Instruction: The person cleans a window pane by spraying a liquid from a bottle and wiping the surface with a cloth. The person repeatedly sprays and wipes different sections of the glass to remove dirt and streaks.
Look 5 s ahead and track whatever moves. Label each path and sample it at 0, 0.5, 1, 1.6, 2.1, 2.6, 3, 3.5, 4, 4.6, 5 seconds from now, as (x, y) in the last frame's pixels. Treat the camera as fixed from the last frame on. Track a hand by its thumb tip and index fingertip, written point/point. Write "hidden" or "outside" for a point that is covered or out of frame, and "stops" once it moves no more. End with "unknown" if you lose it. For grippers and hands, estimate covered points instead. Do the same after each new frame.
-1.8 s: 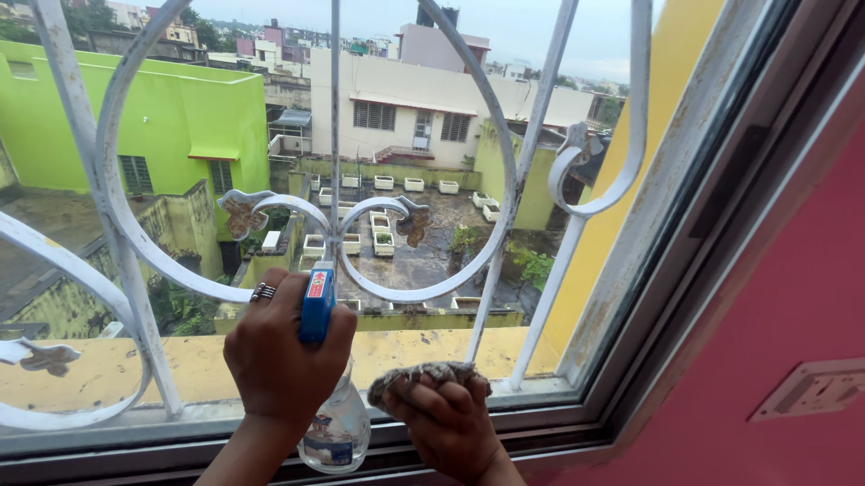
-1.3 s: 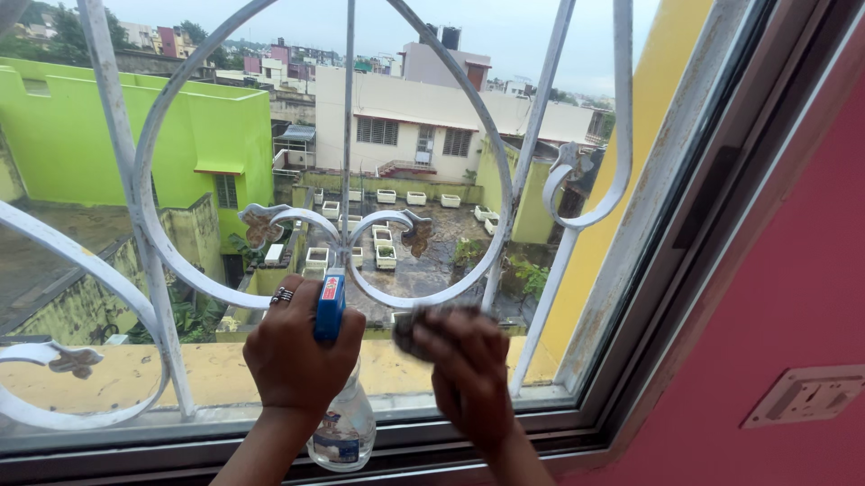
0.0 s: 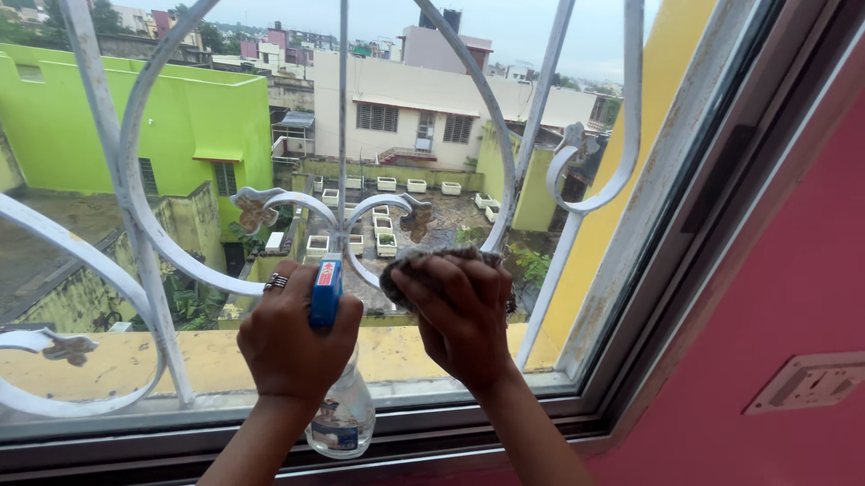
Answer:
clear spray bottle with blue trigger head: (337, 373) (336, 371) (340, 377) (341, 380) (345, 377) (323, 358) (284, 257) (225, 40) outside outside outside
gray frayed cleaning cloth: (443, 274) (432, 350) (445, 334) (438, 375) (437, 413) (460, 235) outside outside outside outside outside
left hand: (350, 295)/(324, 278) (351, 295)/(323, 284) (352, 298)/(323, 284) (352, 301)/(324, 286) (355, 299)/(329, 294) (342, 312)/(326, 291) (285, 163)/(288, 163) outside outside outside outside
right hand: (415, 299)/(396, 281) (403, 374)/(383, 361) (431, 355)/(409, 335) (414, 398)/(388, 381) (413, 428)/(393, 417) (468, 265)/(444, 235) (435, 63)/outside outside outside outside outside

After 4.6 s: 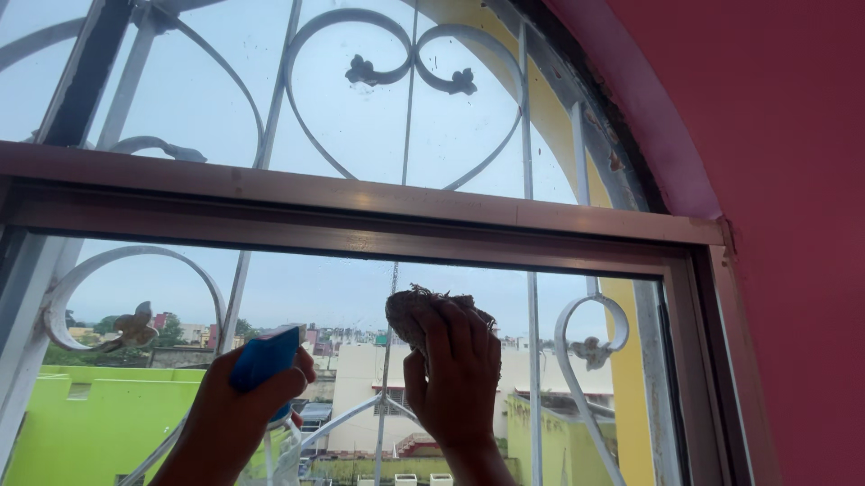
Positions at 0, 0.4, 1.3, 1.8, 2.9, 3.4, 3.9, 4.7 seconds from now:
clear spray bottle with blue trigger head: (273, 443) (290, 429) (259, 429) (258, 436) (254, 446) (258, 447) (256, 456) (268, 438)
gray frayed cleaning cloth: (437, 321) (441, 325) (446, 324) (413, 248) (392, 279) (396, 300) (395, 353) (438, 257)
left hand: (304, 372)/(305, 369) (305, 349)/(302, 346) (284, 353)/(298, 366) (283, 368)/(295, 383) (283, 369)/(292, 387) (281, 371)/(293, 387) (283, 384)/(293, 391) (292, 375)/(301, 383)
right hand: (420, 351)/(422, 308) (422, 353)/(426, 312) (413, 342)/(398, 318) (390, 269)/(371, 240) (376, 296)/(355, 280) (373, 314)/(350, 311) (374, 369)/(358, 364) (420, 274)/(412, 235)

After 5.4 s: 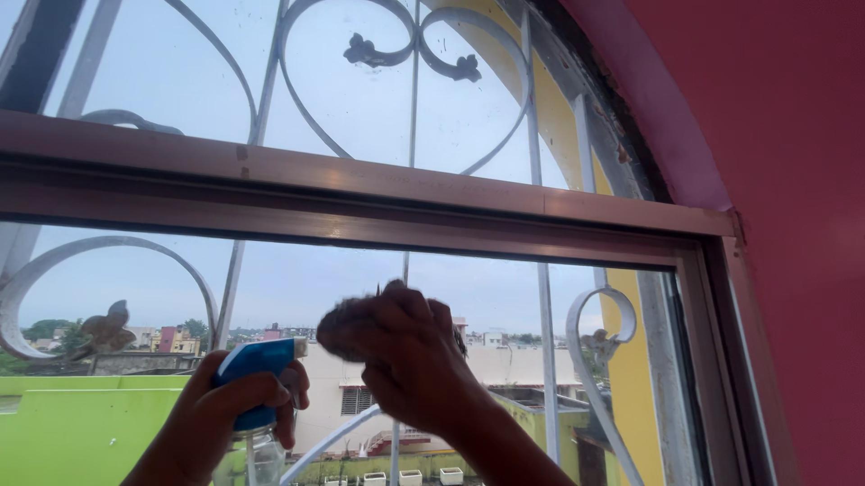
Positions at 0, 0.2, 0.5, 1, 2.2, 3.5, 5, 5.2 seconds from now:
clear spray bottle with blue trigger head: (257, 448) (253, 452) (249, 454) (250, 478) (251, 474) outside outside outside
gray frayed cleaning cloth: (378, 329) (379, 344) (390, 285) (403, 294) (398, 341) (382, 385) (409, 312) (395, 382)
left hand: (281, 378)/(296, 382) (280, 382)/(289, 391) (276, 387)/(289, 394) (272, 394)/(288, 398) (271, 399)/(290, 398) (272, 415)/(290, 414) (270, 433)/(288, 436) (271, 437)/(288, 442)
right hand: (373, 363)/(329, 345) (369, 354)/(336, 364) (387, 311)/(349, 289) (386, 312)/(362, 302) (378, 349)/(352, 370) (374, 404)/(336, 415) (386, 332)/(367, 319) (381, 403)/(349, 404)

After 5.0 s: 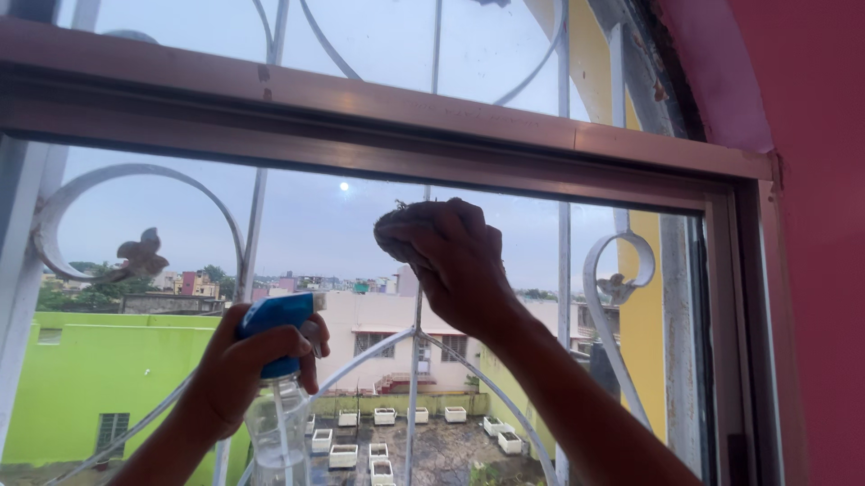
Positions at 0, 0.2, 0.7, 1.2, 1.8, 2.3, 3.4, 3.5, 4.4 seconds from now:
clear spray bottle with blue trigger head: (278, 405) (281, 413) (281, 412) (277, 411) (276, 414) (273, 428) (278, 453) stops
gray frayed cleaning cloth: (427, 232) (412, 298) (442, 230) (443, 238) (441, 248) (419, 355) (417, 273) (407, 308) (401, 373)
right hand: (404, 251)/(386, 237) (397, 317)/(368, 315) (427, 250)/(406, 229) (415, 255)/(393, 249) (415, 266)/(395, 263) (410, 380)/(384, 378) (394, 291)/(378, 288) (389, 318)/(366, 325) (390, 389)/(365, 398)

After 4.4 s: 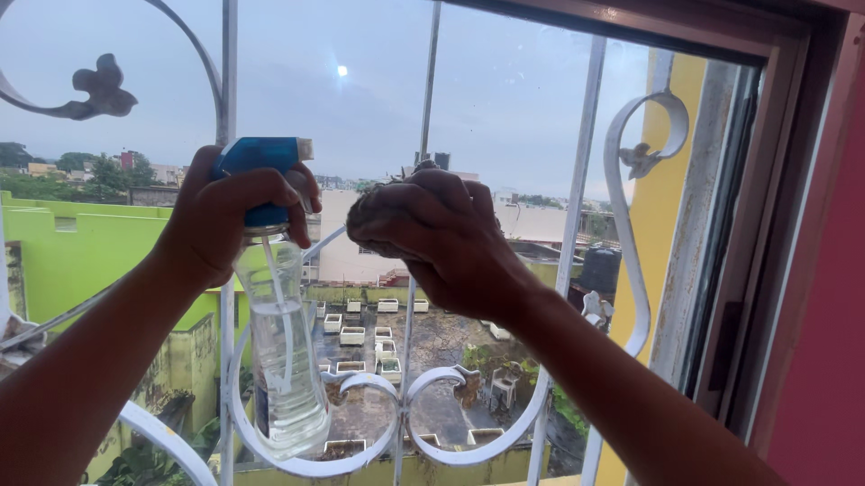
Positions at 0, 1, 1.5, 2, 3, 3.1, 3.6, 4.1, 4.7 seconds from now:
clear spray bottle with blue trigger head: (277, 294) (274, 295) (274, 300) (272, 304) (272, 303) (274, 303) (268, 309) stops
gray frayed cleaning cloth: (403, 217) (416, 124) (423, 208) (397, 208) (419, 186) (414, 153) (426, 227) (406, 239) (407, 222)
left hand: (280, 185)/(288, 189) (279, 199)/(297, 203) (277, 206)/(297, 201) (277, 209)/(295, 210) (278, 217)/(297, 215) (278, 218)/(300, 212) (273, 224)/(293, 213) (275, 223)/(296, 219) (275, 230)/(290, 229)
right hand: (391, 233)/(364, 239) (403, 132)/(372, 144) (405, 221)/(386, 253) (388, 228)/(352, 228) (397, 196)/(378, 225) (396, 165)/(371, 178) (402, 233)/(386, 272) (400, 264)/(360, 262) (396, 246)/(360, 238)

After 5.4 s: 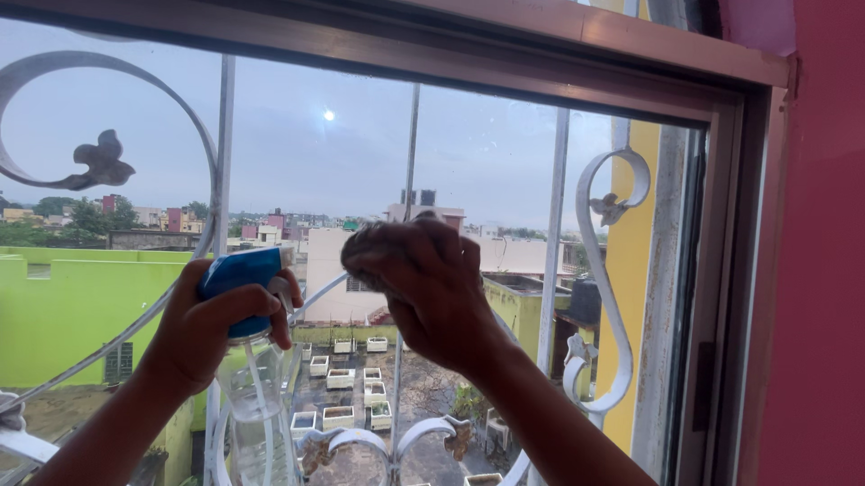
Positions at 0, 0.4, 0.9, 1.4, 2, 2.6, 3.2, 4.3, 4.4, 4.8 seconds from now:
clear spray bottle with blue trigger head: (254, 381) (256, 379) (256, 383) (256, 387) (253, 390) (254, 389) (252, 395) (259, 401) stops
gray frayed cleaning cloth: (396, 254) (408, 231) (387, 313) (380, 272) (404, 261) (410, 256) (397, 273) (399, 313) (403, 333) (406, 252)
left hand: (263, 299)/(278, 292) (265, 300)/(282, 298) (264, 303)/(280, 297) (267, 307)/(286, 298) (266, 312)/(284, 306) (265, 315)/(285, 309) (263, 318)/(280, 315) (270, 321)/(286, 313) (263, 325)/(284, 319) (269, 330)/(284, 320)
right hand: (392, 282)/(357, 268) (390, 247)/(361, 256) (383, 339)/(346, 349) (382, 298)/(333, 299) (405, 288)/(360, 283) (395, 277)/(367, 274) (380, 300)/(357, 302) (397, 350)/(358, 344) (383, 363)/(363, 372) (400, 280)/(364, 271)

